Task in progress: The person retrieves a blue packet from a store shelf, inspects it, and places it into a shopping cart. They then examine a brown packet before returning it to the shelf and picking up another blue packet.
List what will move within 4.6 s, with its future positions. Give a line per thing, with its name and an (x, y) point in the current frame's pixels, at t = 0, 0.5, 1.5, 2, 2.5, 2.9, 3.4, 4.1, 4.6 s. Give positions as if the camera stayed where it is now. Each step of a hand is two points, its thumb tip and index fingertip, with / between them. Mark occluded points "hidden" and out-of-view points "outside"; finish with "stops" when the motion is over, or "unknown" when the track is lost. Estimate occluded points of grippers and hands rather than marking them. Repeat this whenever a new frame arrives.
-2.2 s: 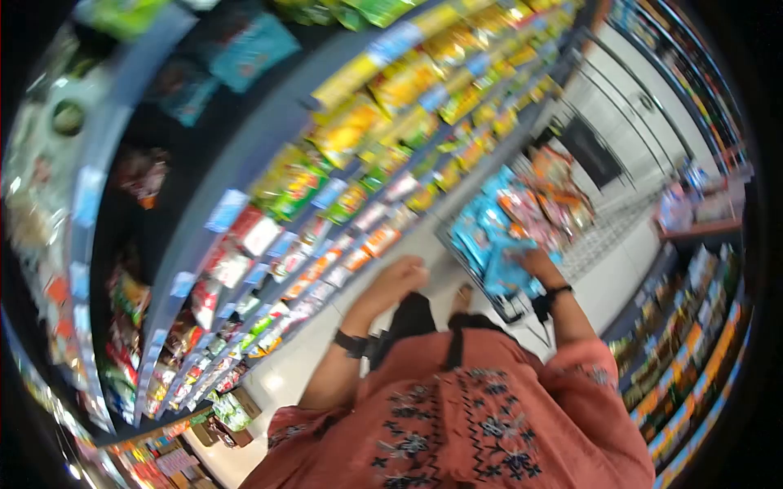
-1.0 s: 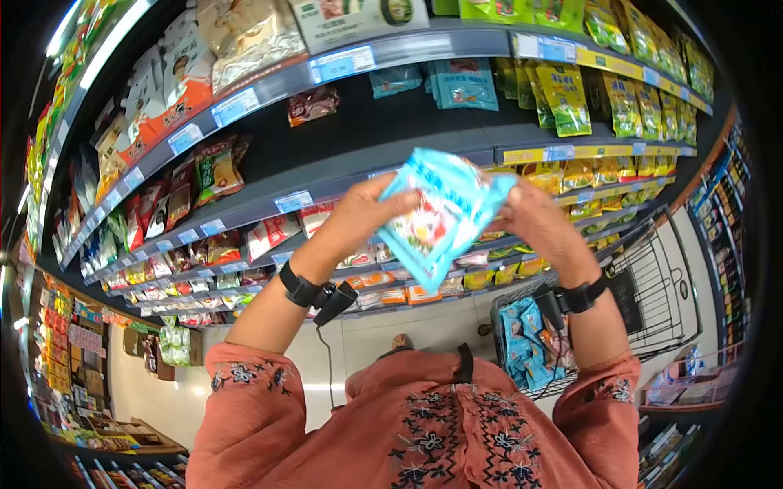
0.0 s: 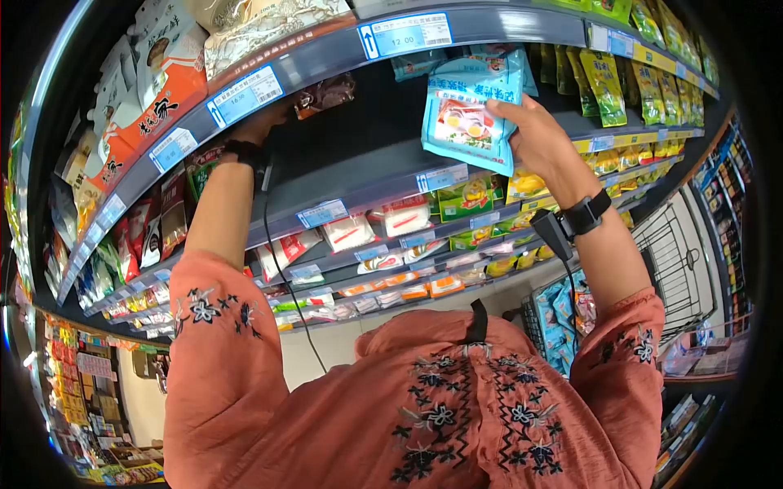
light blue seasoning packet: (472, 114) (423, 86) (398, 89) (386, 90) (373, 83) (383, 78) (387, 78) (367, 65) (367, 65)
left hand: (281, 83)/(286, 82) (271, 76)/(273, 74) (271, 89)/(268, 85) (279, 93)/(270, 80) (370, 91)/(374, 73) (376, 84)/(377, 65) (392, 85)/(385, 72) (562, 339)/(558, 319) (561, 333)/(553, 325)
right hand: (492, 100)/(487, 91) (431, 49)/(427, 46) (394, 42)/(394, 40) (381, 58)/(384, 54) (381, 79)/(383, 71) (423, 88)/(418, 90) (500, 125)/(483, 120) (625, 321)/(618, 323) (568, 360)/(567, 359)

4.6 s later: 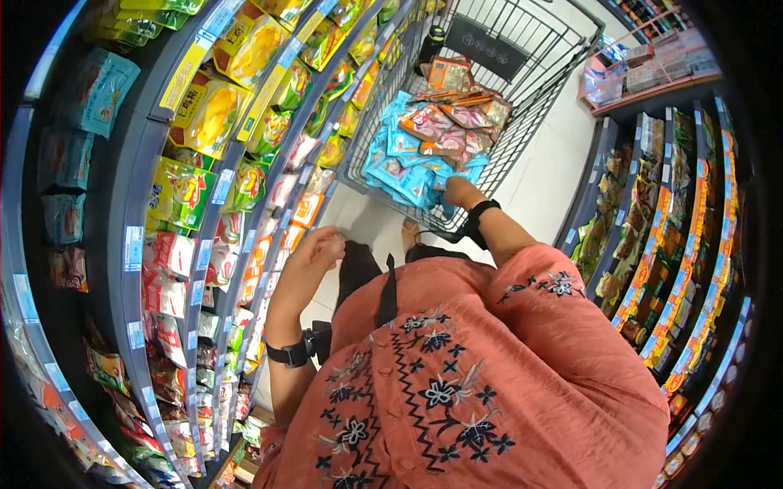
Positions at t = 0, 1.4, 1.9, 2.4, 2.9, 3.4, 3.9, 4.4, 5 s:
light blue seasoning packet: hidden hidden hidden (430, 171) (401, 146) (379, 179) (322, 169) (315, 169) (312, 169)
left hand: (337, 244)/(337, 231) (298, 227)/(301, 222) (305, 224)/(308, 219) (322, 208)/(322, 201) (377, 190)/(356, 136) (358, 214)/(361, 191) (317, 214)/(317, 186) (320, 222)/(308, 183) (320, 228)/(308, 188)
right hand: (446, 194)/(448, 192) (408, 158)/(407, 160) (414, 163)/(413, 161) (411, 141)/(410, 138) (386, 129)/(380, 131) (358, 107)/(346, 106) (364, 191)/(350, 178) (360, 209)/(344, 179) (360, 209)/(344, 180)

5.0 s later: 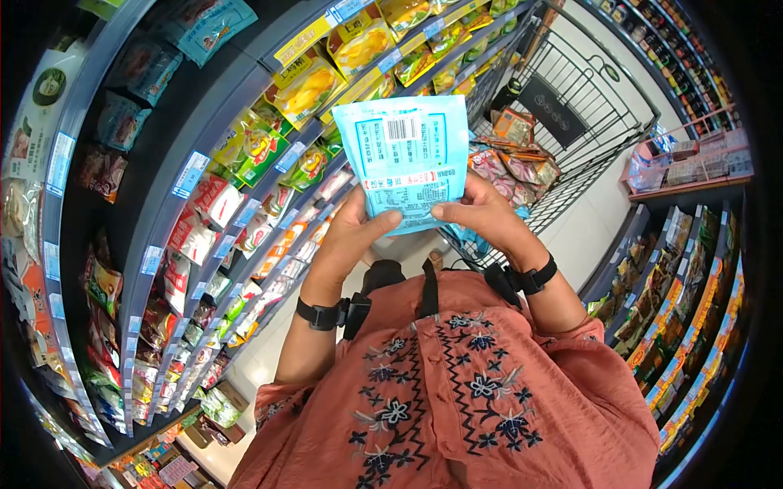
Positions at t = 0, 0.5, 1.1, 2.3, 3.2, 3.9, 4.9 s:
light blue seasoning packet: (406, 163) (405, 164) (406, 166) (395, 177) (402, 219) (358, 194) (230, 134)
left hand: (400, 213)/(394, 178) (385, 208)/(382, 174) (385, 209)/(384, 179) (348, 226)/(331, 182) (371, 236)/(379, 203) (315, 180)/(339, 166) (170, 130)/(198, 117)
right hand: (437, 209)/(428, 181) (439, 208)/(427, 182) (438, 213)/(427, 183) (433, 211)/(417, 190) (432, 171)/(412, 216) (367, 141)/(378, 158) (251, 115)/(255, 117)

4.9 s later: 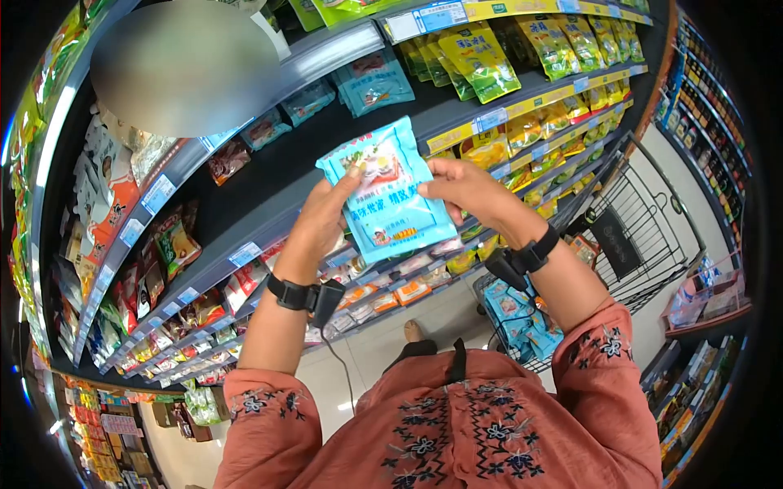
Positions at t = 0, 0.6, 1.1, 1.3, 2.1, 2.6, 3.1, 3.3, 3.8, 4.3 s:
light blue seasoning packet: (388, 192) (320, 123) (315, 116) (315, 115) (314, 112) (310, 101) stops
left hand: (357, 167)/(372, 167) (283, 110)/(283, 107) (271, 92)/(276, 90) (275, 94)/(279, 94) (304, 89)/(303, 90) (456, 235)/(457, 225) (507, 306)/(504, 299) (502, 317)/(497, 315) (489, 313)/(483, 315) (484, 316)/(479, 315)
right hand: (421, 188)/(420, 191) (327, 95)/(335, 87) (333, 94)/(327, 86) (334, 106)/(327, 94) (335, 111)/(328, 101) (494, 221)/(476, 222) (563, 296)/(558, 296) (569, 282)/(565, 282) (570, 296)/(565, 298) (581, 290)/(576, 292)

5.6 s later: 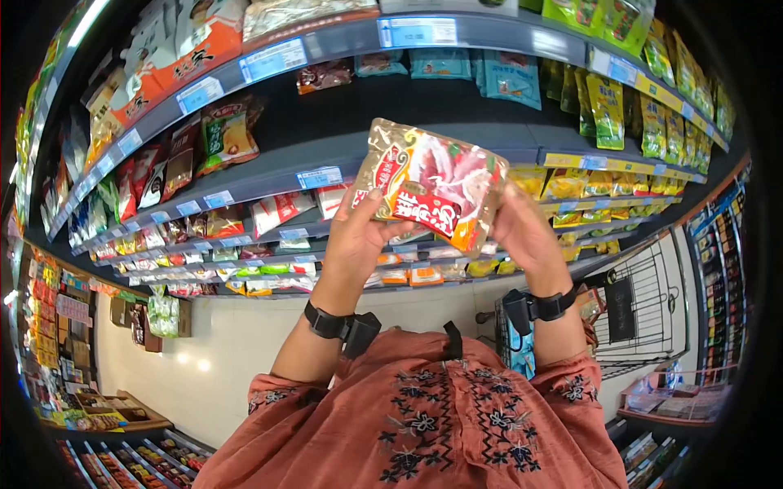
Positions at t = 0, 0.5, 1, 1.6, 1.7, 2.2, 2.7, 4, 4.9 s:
brown and red soup mix packet: (431, 183) (378, 158) (344, 164) (326, 132) (323, 113) (319, 80) (323, 75) stops
left hand: (375, 192)/(383, 172) (326, 175)/(338, 156) (311, 161)/(327, 152) (312, 140)/(307, 151) (301, 113)/(298, 120) (297, 68)/(298, 62) (302, 69)/(304, 64) (494, 270)/(494, 263) (528, 336)/(517, 337)
right hand: (509, 182)/(482, 173) (417, 164)/(407, 152) (394, 159)/(386, 152) (355, 141)/(348, 131) (351, 122)/(351, 112) (380, 135)/(380, 122) (380, 136)/(381, 124) (471, 290)/(466, 285) (559, 330)/(559, 334)

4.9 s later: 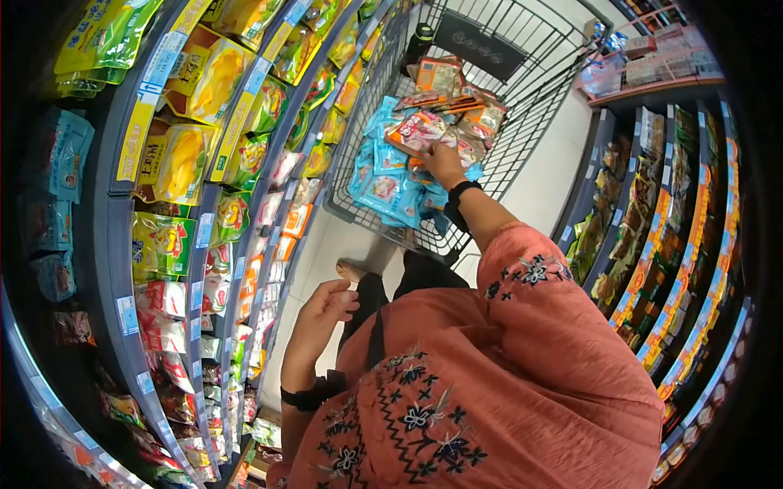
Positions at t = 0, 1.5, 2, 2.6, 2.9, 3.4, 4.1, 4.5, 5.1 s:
brown and red soup mix packet: (417, 132) (384, 165) (185, 421) (164, 476) (165, 479) (138, 474) (89, 392) (86, 384) (82, 385)
left hand: (345, 292)/(348, 285) (331, 261)/(328, 240) (217, 371)/(147, 350) (150, 412)/(151, 389) (144, 426)/(145, 399) (132, 426)/(132, 408) (77, 370)/(73, 363) (74, 356)/(70, 348) (91, 354)/(84, 341)
right hand: (423, 155)/(429, 155) (436, 132)/(416, 132) (238, 307)/(202, 297) (182, 371)/(206, 375) (170, 406)/(171, 395) (124, 414)/(128, 408) (94, 344)/(88, 343) (101, 352)/(92, 342) (102, 350)/(96, 339)

